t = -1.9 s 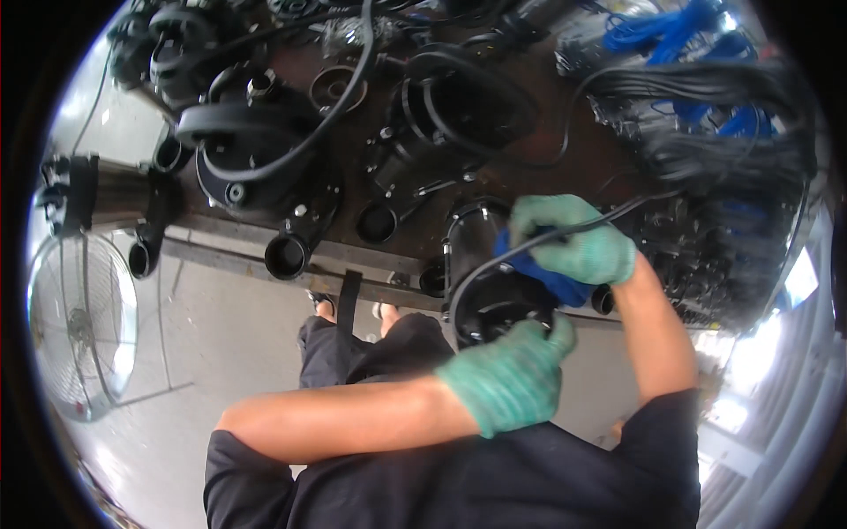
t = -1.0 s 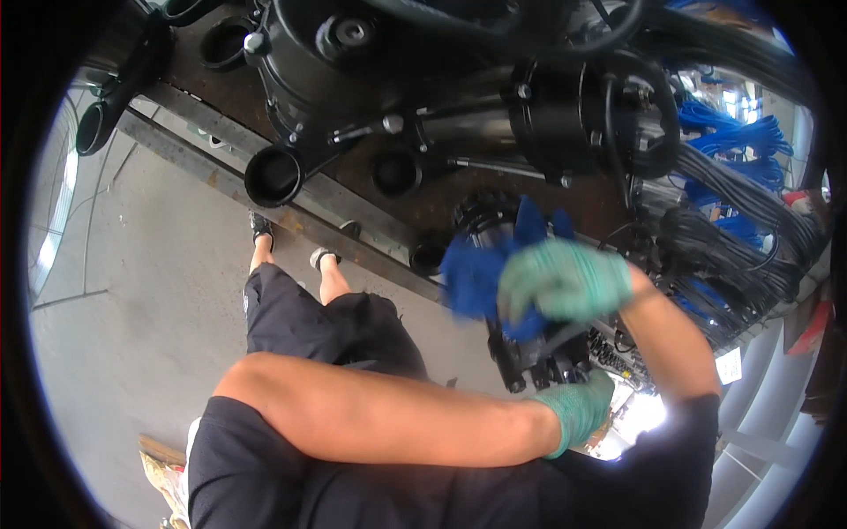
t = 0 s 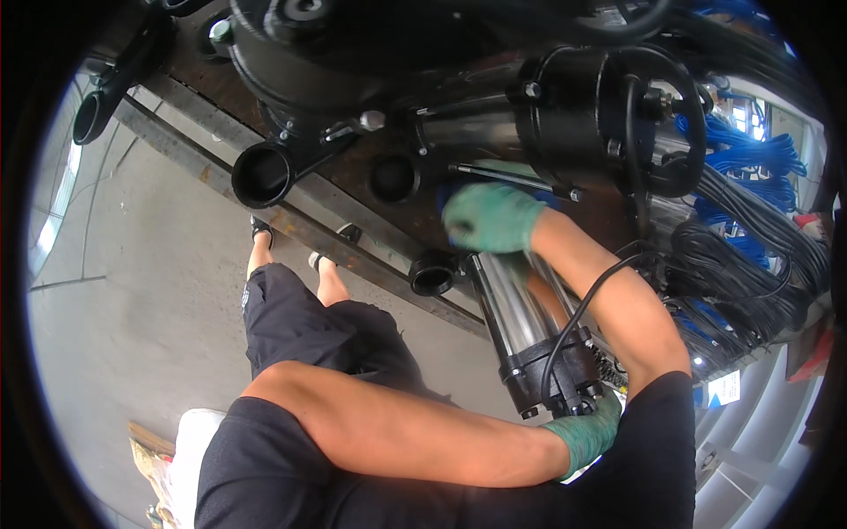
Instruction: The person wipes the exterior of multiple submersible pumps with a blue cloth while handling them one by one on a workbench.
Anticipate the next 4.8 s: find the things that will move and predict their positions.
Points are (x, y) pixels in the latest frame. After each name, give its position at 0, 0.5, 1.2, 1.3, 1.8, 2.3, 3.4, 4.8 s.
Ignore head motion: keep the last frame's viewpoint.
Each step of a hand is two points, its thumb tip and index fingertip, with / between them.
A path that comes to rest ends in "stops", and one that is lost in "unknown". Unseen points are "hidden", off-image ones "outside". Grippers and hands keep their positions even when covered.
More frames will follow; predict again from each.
blue cloth: (457, 212) (471, 200) (517, 196) (517, 195) (428, 270) (482, 247) (394, 230) (498, 267)
black and steel submersible pump: (527, 317) (529, 331) (509, 279) (495, 268) (482, 217) (560, 234) (600, 246) (609, 294)
left hand: (559, 436)/(576, 414) (567, 438)/(578, 418) (552, 429)/(552, 411) (516, 408)/(513, 398) (563, 329)/(590, 309) (633, 283)/(640, 244) (667, 225)/(665, 219) (648, 295)/(645, 260)
right hand: (454, 231)/(456, 225) (450, 254)/(466, 245) (527, 191)/(514, 193) (528, 196)/(516, 191) (444, 264)/(445, 253) (482, 252)/(496, 243) (449, 246)/(450, 243) (520, 273)/(534, 277)

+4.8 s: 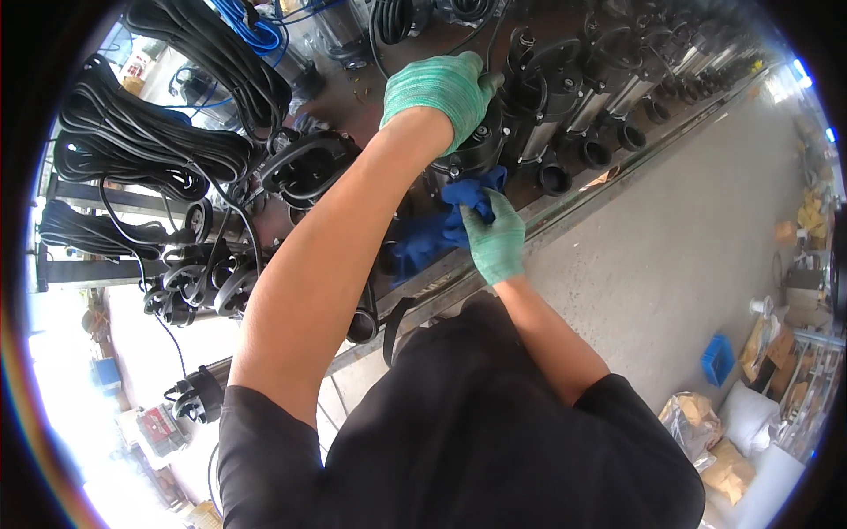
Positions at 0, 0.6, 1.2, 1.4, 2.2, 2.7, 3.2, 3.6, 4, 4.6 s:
blue cloth: (450, 218) (446, 215) (494, 111) (493, 120) (491, 100) (551, 130) (494, 97) (501, 75) (512, 109) (631, 156)
black and steel submersible pump: (466, 143) (471, 147) (465, 149) (465, 152) (455, 157) (453, 149) (456, 143) (459, 121) (472, 138) (468, 150)
left hand: (494, 81)/(466, 80) (496, 74)/(468, 72) (438, 99)/(436, 77) (436, 110)/(437, 82) (436, 103)/(441, 78) (384, 76)/(384, 42) (446, 137)/(415, 115) (454, 106)/(406, 67) (469, 75)/(452, 15) (515, 60)/(505, 29)
right hand: (463, 200)/(475, 186) (447, 207)/(465, 183) (464, 160)/(460, 114) (494, 164)/(486, 125) (494, 150)/(493, 106) (568, 86)/(551, 63) (445, 75)/(469, 74) (392, 78)/(389, 87) (412, 95)/(397, 100) (664, 129)/(657, 120)

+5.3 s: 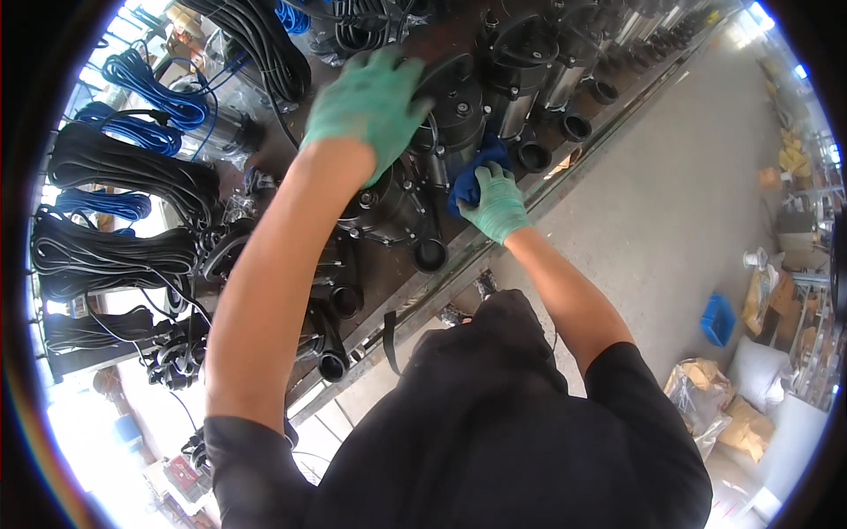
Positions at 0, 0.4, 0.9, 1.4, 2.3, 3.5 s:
blue cloth: (474, 179) (473, 174) (473, 176) (476, 238) (466, 182) (480, 169)
black and steel submersible pump: (453, 122) (453, 122) (453, 122) (449, 135) (451, 127) (466, 180)
left hand: (423, 95)/(406, 73) (381, 155)/(358, 135) (368, 138)/(341, 114) (472, 61)/(449, 51) (454, 50)/(410, 74) (475, 202)/(448, 225)
right hand: (464, 204)/(480, 176) (459, 199)/(478, 174) (457, 211)/(458, 195) (476, 245)/(482, 219) (453, 207)/(446, 199) (492, 183)/(481, 162)

